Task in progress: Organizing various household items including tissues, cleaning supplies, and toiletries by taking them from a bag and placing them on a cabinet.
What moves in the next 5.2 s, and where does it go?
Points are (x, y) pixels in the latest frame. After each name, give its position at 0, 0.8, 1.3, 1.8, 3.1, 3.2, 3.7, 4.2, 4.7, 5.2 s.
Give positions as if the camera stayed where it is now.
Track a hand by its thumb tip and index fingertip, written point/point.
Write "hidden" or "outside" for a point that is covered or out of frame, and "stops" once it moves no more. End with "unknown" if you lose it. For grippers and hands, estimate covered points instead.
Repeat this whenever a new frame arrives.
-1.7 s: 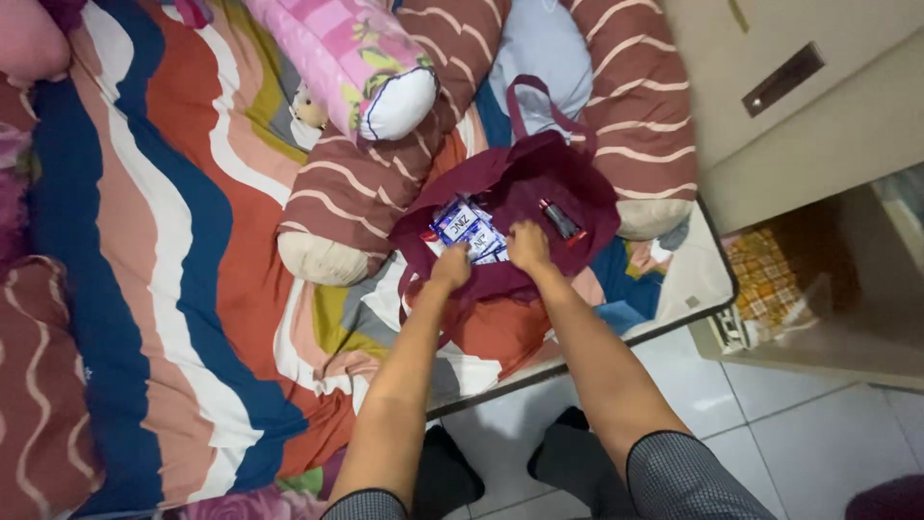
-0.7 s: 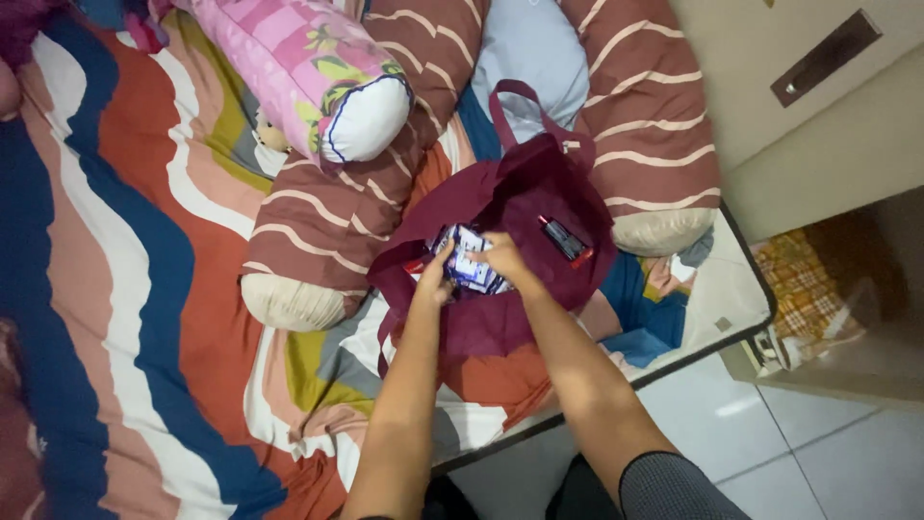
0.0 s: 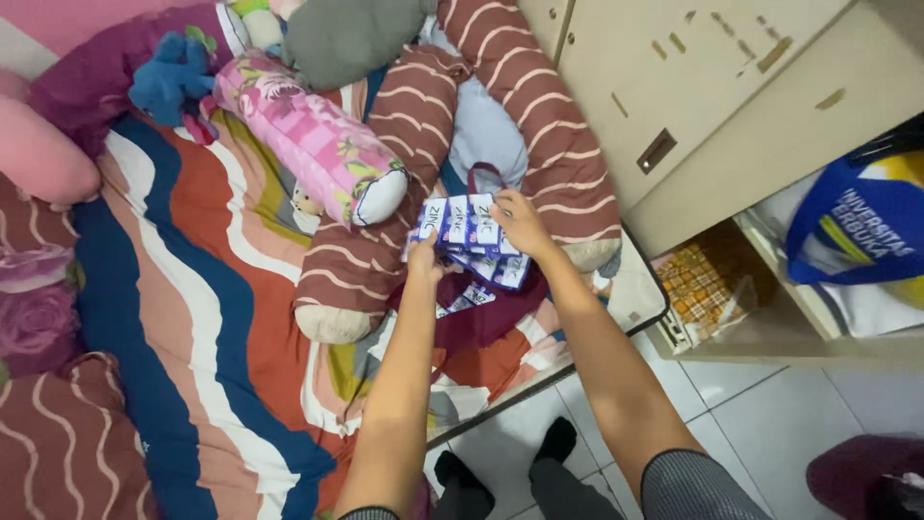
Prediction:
strip of Zinc shampoo sachets: (469, 235) (601, 245) outside outside outside outside outside outside outside outside
left hand: (435, 229)/(434, 226) (625, 162)/(618, 147) outside outside outside outside outside outside outside (556, 170)/(533, 138)
right hand: (490, 207)/(493, 202) (712, 59)/outside outside outside outside outside outside outside outside (601, 192)/(609, 150)

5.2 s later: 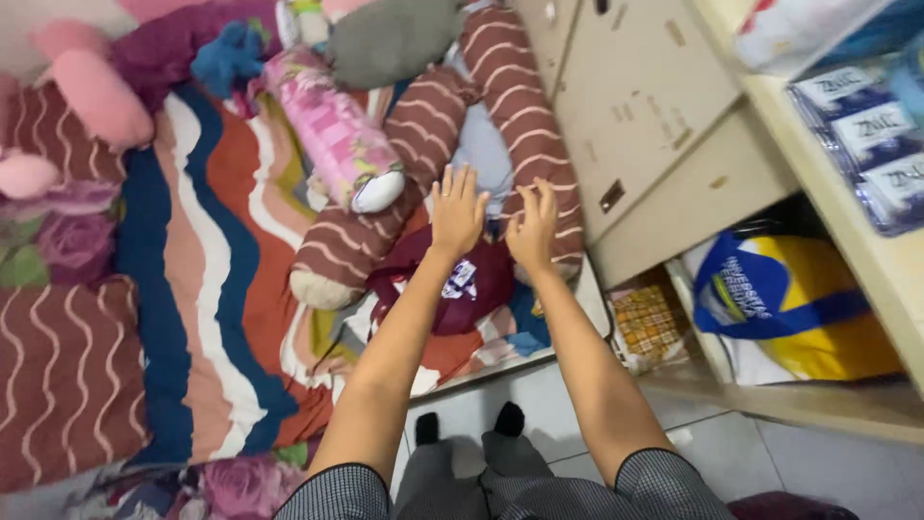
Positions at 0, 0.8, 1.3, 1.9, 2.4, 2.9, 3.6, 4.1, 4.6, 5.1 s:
strip of Zinc shampoo sachets: (461, 280) (451, 273) (441, 266) (429, 213) (630, 182) (835, 262) outside outside outside outside
left hand: (486, 194)/(472, 169) (439, 284)/(431, 267) (439, 280)/(428, 253) (426, 181)/(426, 157) (514, 112)/(508, 62) (780, 239)/(789, 226) outside (896, 24)/outside (871, 87)/(891, 50) (827, 69)/(836, 28)
right hand: (516, 215)/(520, 185) (456, 272)/(469, 256) (445, 257)/(452, 249) (443, 252)/(447, 229) (684, 202)/(686, 178) (886, 202)/(899, 177) outside outside (901, 102)/outside (886, 87)/outside

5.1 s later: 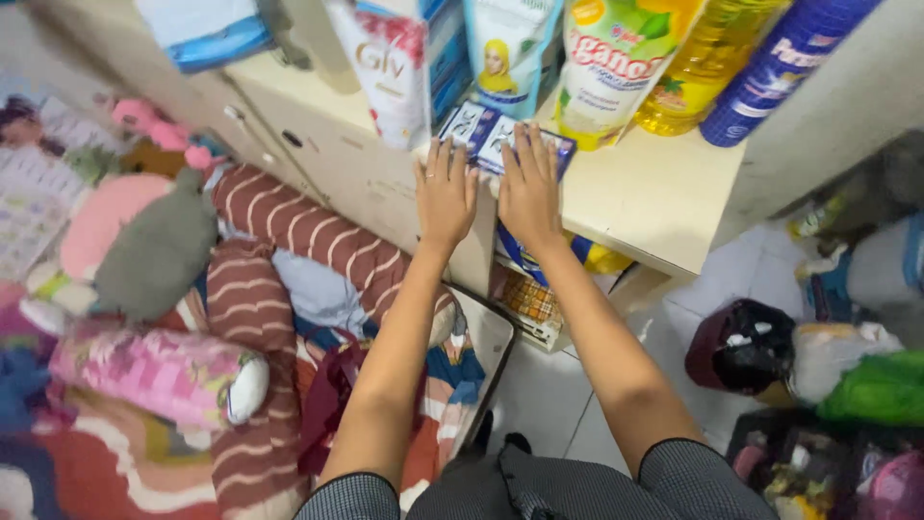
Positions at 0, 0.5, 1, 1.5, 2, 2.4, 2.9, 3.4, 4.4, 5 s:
short strip of Zinc shampoo sachets: (383, 407) (383, 407) (383, 407) (376, 391) (333, 389) (283, 379) (348, 315) (387, 288) (528, 98) (510, 67)
left hand: (474, 172)/(460, 147) (348, 339)/(328, 331) (338, 418)/(324, 413) (379, 404)/(360, 400) (326, 401)/(312, 401) (266, 391)/(263, 382) (314, 299)/(345, 305) (370, 295)/(365, 279) (458, 76)/(455, 56) (470, 52)/(468, 36)
right hand: (504, 175)/(505, 143) (381, 331)/(362, 312) (364, 397)/(347, 380) (384, 393)/(383, 378) (340, 382)/(337, 369) (304, 418)/(285, 346) (386, 322)/(369, 316) (451, 282)/(447, 280) (589, 127)/(590, 115) (561, 97)/(573, 92)

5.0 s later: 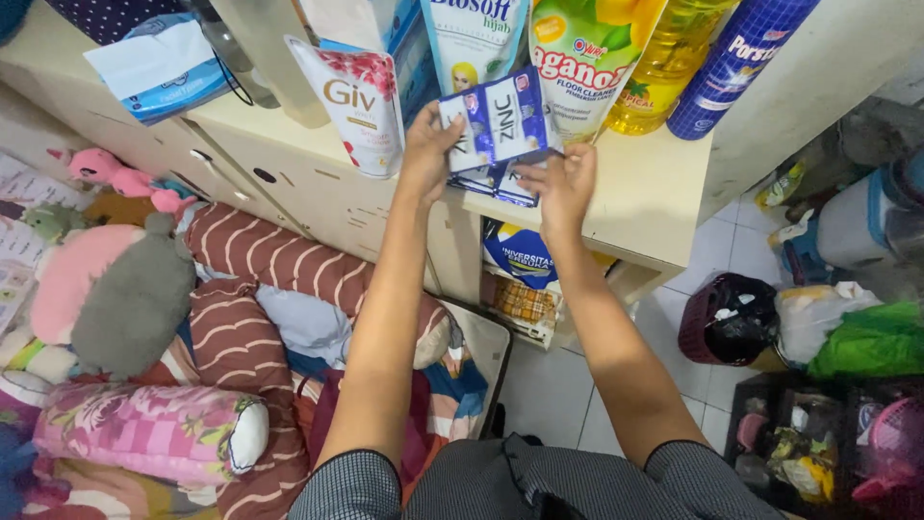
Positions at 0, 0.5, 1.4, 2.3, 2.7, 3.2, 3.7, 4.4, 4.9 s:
maroon tote bag: (361, 412) (361, 412) (361, 412) (361, 412) (361, 412) (365, 429) (377, 416) (369, 435) (369, 435)
short strip of Zinc shampoo sachets: (495, 121) (497, 137) (495, 166) (520, 128) stops
left hand: (461, 121)/(456, 104) (477, 123)/(472, 102) (470, 163)/(479, 139) (396, 345)/(387, 319) (332, 468)/(319, 454) (355, 459)/(347, 451) (349, 444)/(345, 438) (367, 438)/(325, 436) (315, 450)/(325, 410)
right hand: (552, 155)/(562, 147) (530, 158)/(548, 141) (486, 207)/(487, 167) (427, 319)/(414, 295) (379, 420)/(362, 403) (377, 428)/(359, 428) (356, 409)/(340, 410) (361, 429)/(353, 423) (369, 428)/(346, 416)

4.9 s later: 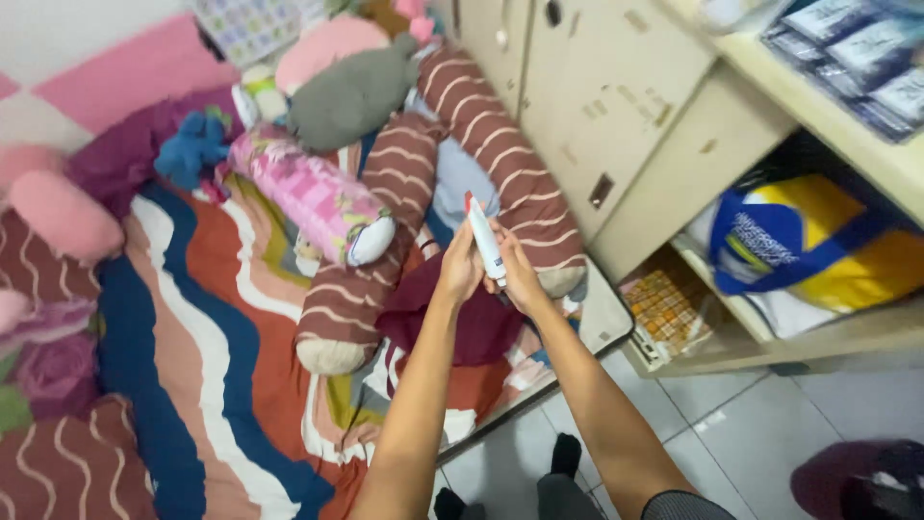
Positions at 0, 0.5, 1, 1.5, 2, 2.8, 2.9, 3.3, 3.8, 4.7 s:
Colgate toothpaste tube: (485, 240) (709, 189) (906, 149) outside outside outside stops
left hand: (464, 221)/(484, 205) (732, 198)/(735, 178) outside outside outside outside (868, 140)/(889, 117) (573, 192)/(578, 175) (466, 303)/(468, 299) (477, 295)/(473, 294)
right hand: (510, 239)/(492, 225) (765, 218)/(733, 206) outside outside outside outside outside (607, 187)/(612, 165) (487, 291)/(486, 285) (479, 295)/(482, 292)

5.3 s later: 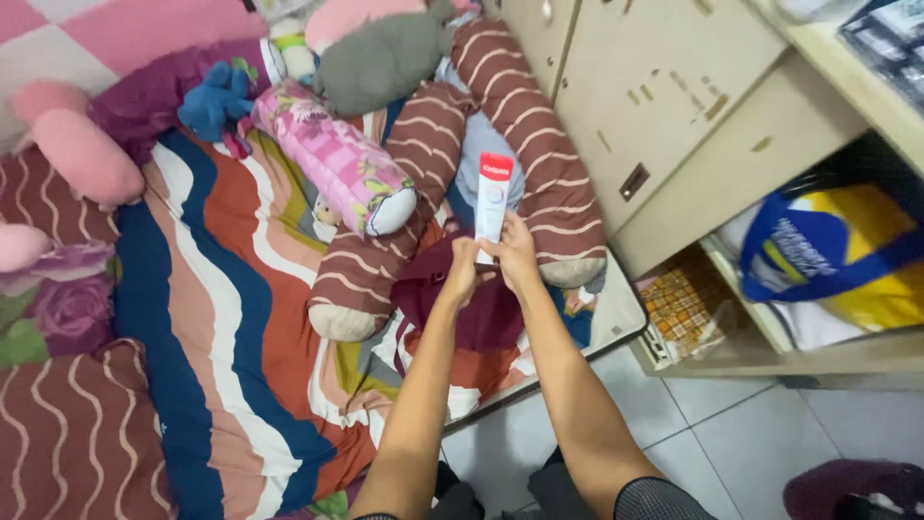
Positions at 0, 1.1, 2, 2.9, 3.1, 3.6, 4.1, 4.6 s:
Colgate toothpaste tube: (491, 202) outside outside outside outside outside hidden hidden
left hand: (472, 238)/(481, 240) outside outside outside outside outside (623, 205)/(621, 172) (489, 283)/(480, 278)
right hand: (479, 241)/(495, 208) outside outside outside outside outside (651, 204)/(690, 171) (505, 278)/(511, 266)

